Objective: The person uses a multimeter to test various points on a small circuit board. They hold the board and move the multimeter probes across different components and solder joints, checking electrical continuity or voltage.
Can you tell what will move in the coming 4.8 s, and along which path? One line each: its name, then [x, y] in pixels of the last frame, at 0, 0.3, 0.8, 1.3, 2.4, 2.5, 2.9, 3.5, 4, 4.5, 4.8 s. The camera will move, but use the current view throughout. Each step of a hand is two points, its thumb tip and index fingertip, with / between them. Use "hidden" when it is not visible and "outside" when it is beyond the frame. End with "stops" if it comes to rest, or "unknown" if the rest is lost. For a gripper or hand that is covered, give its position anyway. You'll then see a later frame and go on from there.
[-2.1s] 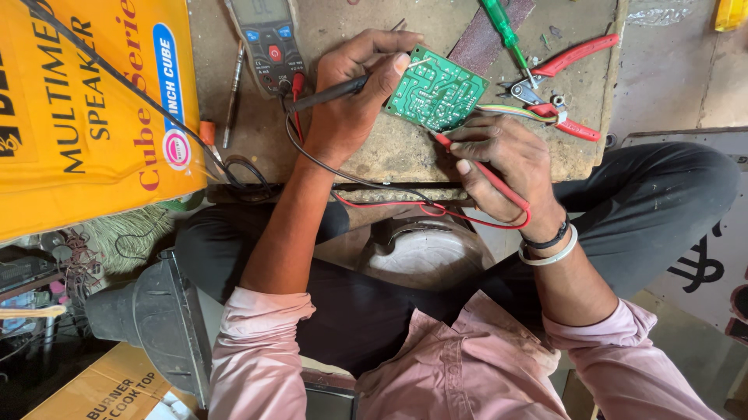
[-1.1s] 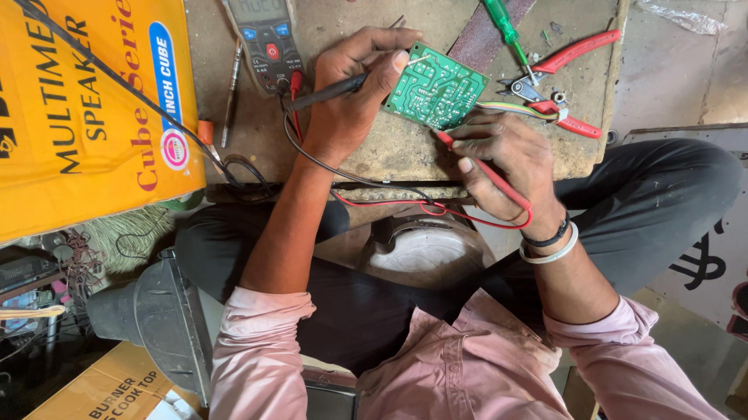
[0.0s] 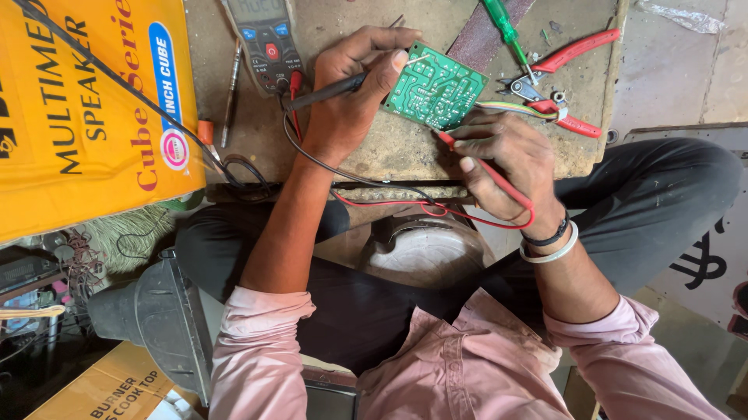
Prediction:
right hand: [462, 155]/[464, 151] [464, 151]/[468, 149] [469, 156]/[470, 156] [476, 147]/[479, 145] [473, 153]/[472, 149] stops

